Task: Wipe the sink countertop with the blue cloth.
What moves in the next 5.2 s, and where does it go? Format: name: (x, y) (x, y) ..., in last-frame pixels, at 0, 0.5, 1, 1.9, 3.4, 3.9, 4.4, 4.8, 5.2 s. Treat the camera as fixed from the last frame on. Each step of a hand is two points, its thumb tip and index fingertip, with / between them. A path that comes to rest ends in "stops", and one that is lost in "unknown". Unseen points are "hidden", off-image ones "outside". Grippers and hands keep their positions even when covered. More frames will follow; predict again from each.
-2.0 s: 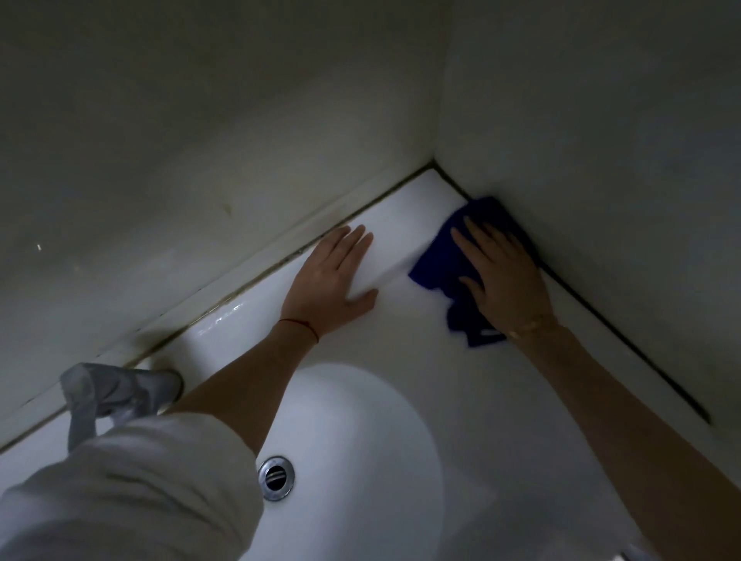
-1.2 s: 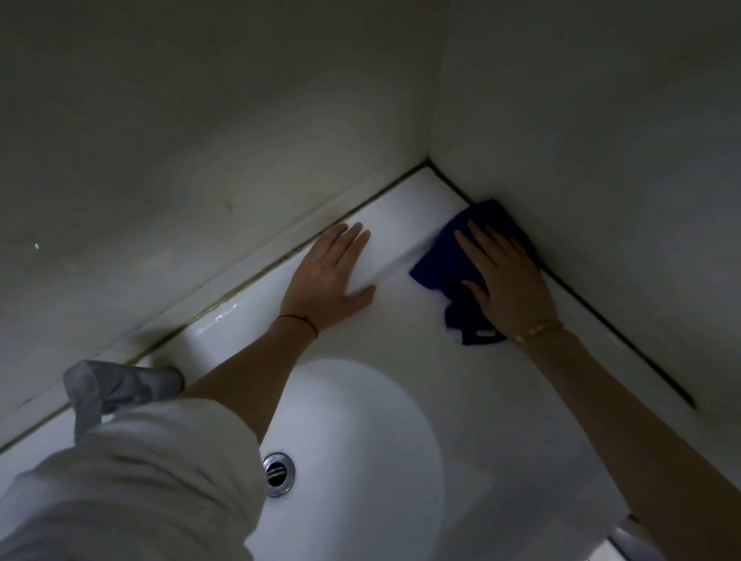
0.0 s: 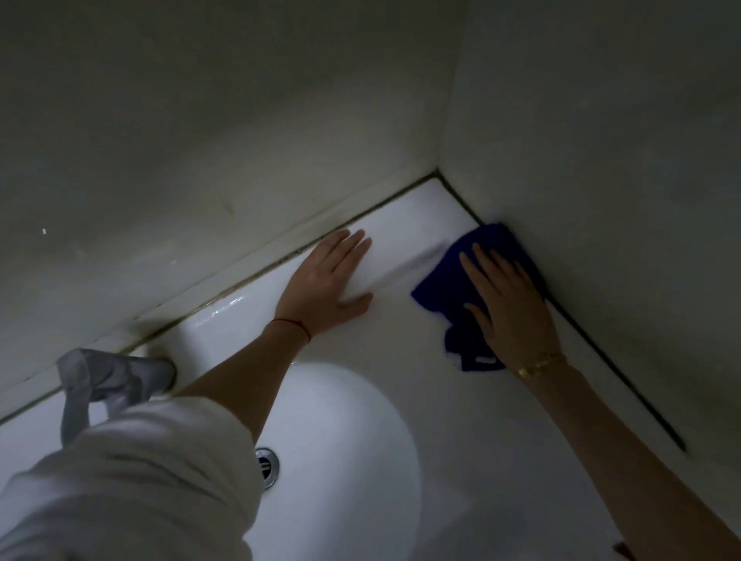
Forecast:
blue cloth: (476, 290) (472, 285) (484, 299) (574, 404) (593, 512) (602, 500) (605, 496) (570, 527) (587, 511)
left hand: (367, 288)/(360, 237) (367, 290)/(360, 238) (367, 290)/(360, 239) (459, 379)/(454, 326) (469, 472)/(470, 409) stops
right hand: (470, 303)/(469, 257) (468, 300)/(466, 253) (478, 314)/(478, 266) (565, 420)/(573, 362) (582, 500)/(677, 515) (587, 489)/(678, 498) (592, 484)/(675, 496) (557, 514)/(652, 532) (573, 500)/(663, 520)

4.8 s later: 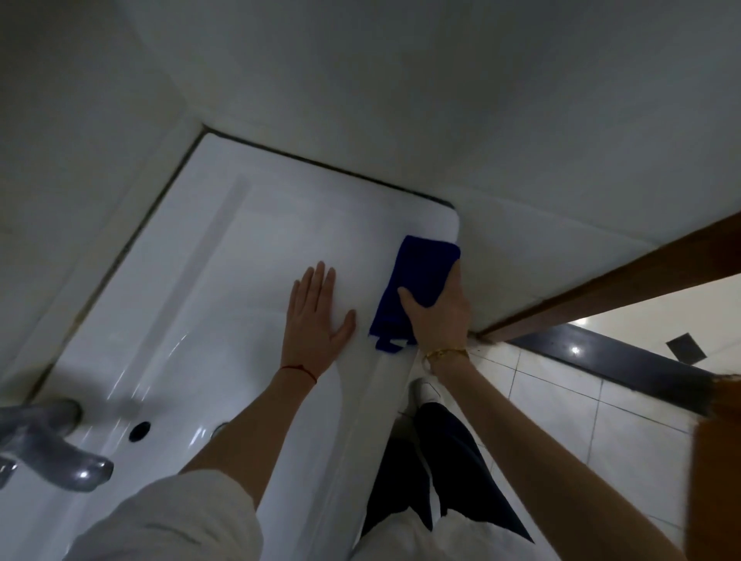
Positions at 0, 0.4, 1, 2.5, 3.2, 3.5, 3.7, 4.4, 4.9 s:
blue cloth: (416, 289) (420, 273) (418, 286) (405, 319) (423, 266) (432, 240) (424, 260) (422, 280) (419, 283)
left hand: (349, 308)/(327, 270) (350, 308)/(327, 270) (349, 307)/(328, 269) (343, 346)/(327, 309) (345, 305)/(321, 273) stops
right hand: (401, 285)/(457, 258) (405, 271)/(460, 248) (404, 288)/(458, 264) (390, 318)/(437, 294) (407, 264)/(460, 242) (413, 240)/(458, 222) (408, 259)/(462, 237) (403, 275)/(454, 247) (402, 277)/(452, 251)

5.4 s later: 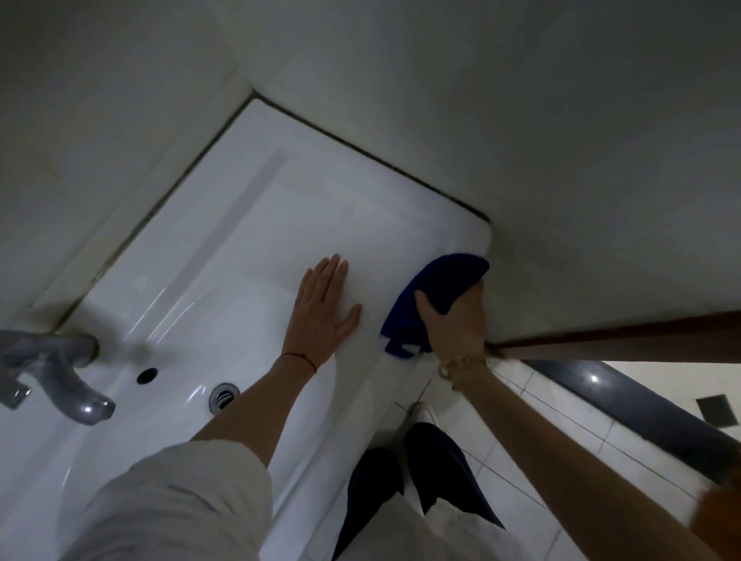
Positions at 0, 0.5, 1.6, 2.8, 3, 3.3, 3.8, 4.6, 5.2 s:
blue cloth: (434, 300) (435, 293) (348, 426) (359, 401) (384, 361) (429, 291) stops
left hand: (356, 301)/(340, 263) (356, 318)/(342, 282) outside/(271, 498) outside/(278, 494) (320, 523)/(301, 459) (377, 428)/(352, 378) (385, 415)/(359, 368) stops
right hand: (416, 288)/(472, 271) (416, 288)/(469, 276) (327, 427)/(372, 412) (340, 401)/(390, 384) (367, 358)/(414, 347) (412, 285)/(471, 279) (413, 284)/(478, 274) (417, 291)/(487, 274) (411, 284)/(477, 269)

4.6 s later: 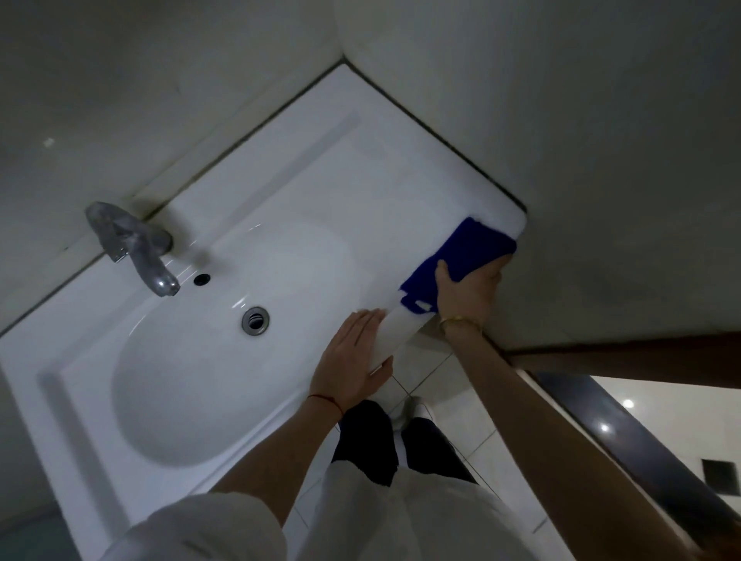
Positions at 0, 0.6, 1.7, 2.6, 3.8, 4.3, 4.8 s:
blue cloth: (457, 260) (459, 265) (461, 260) (454, 264) (389, 326) (343, 369) (333, 379)
left hand: (389, 356)/(379, 312) (390, 356)/(378, 313) (391, 355)/(377, 313) (391, 356)/(379, 313) (330, 415)/(320, 366) (280, 461)/(273, 409) (274, 462)/(271, 417)
right hand: (444, 259)/(511, 260) (441, 251)/(503, 254) (448, 253)/(507, 255) (443, 261)/(503, 263) (375, 319)/(432, 322) (328, 367)/(376, 366) (317, 373)/(364, 371)

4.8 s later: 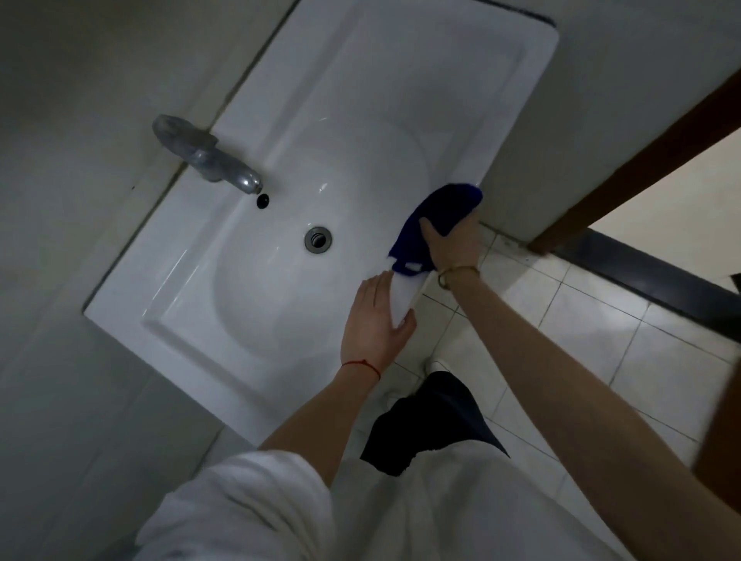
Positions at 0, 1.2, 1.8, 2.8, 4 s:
blue cloth: (434, 224) (439, 222) (388, 303) (392, 295) (371, 336)
left hand: (407, 312)/(388, 279) (398, 329)/(375, 289) (357, 408)/(338, 354) (346, 415)/(326, 369) (277, 420)/(280, 379)
right hand: (422, 218)/(458, 212) (427, 214)/(464, 208) (375, 296)/(409, 292) (379, 283)/(412, 280) (356, 329)/(393, 324)

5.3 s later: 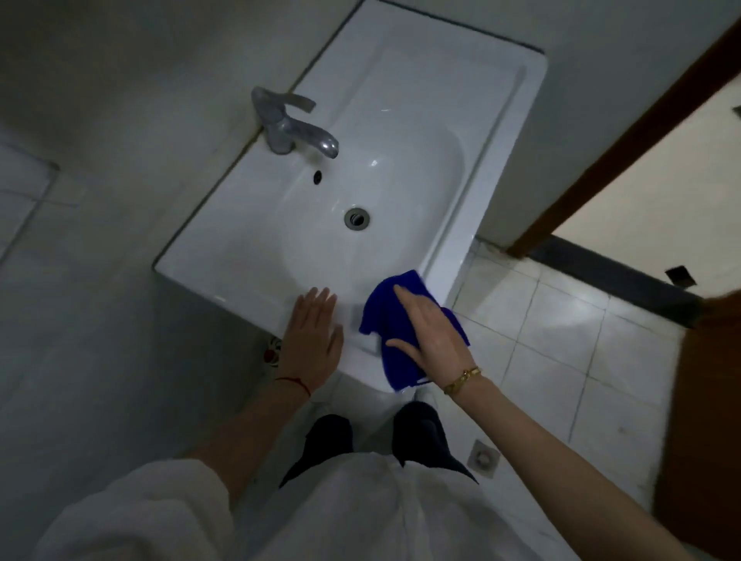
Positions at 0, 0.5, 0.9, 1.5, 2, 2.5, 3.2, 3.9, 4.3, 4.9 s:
blue cloth: (409, 327) (350, 317) (324, 305) (275, 261) (232, 243) (223, 232) (219, 233) (231, 226) (235, 213) (237, 210)
left hand: (336, 323)/(330, 298) (270, 320)/(240, 316) (270, 311)/(235, 308) (253, 282)/(213, 291) (254, 283)/(209, 290) (256, 285)/(211, 291) stops
right hand: (388, 340)/(400, 289) (327, 318)/(305, 294) (313, 309)/(289, 287) (267, 253)/(241, 242) (219, 258)/(197, 249) (215, 233)/(200, 221) (209, 236)/(199, 219) (221, 227)/(205, 213) (223, 213)/(212, 196) (225, 209)/(219, 193)

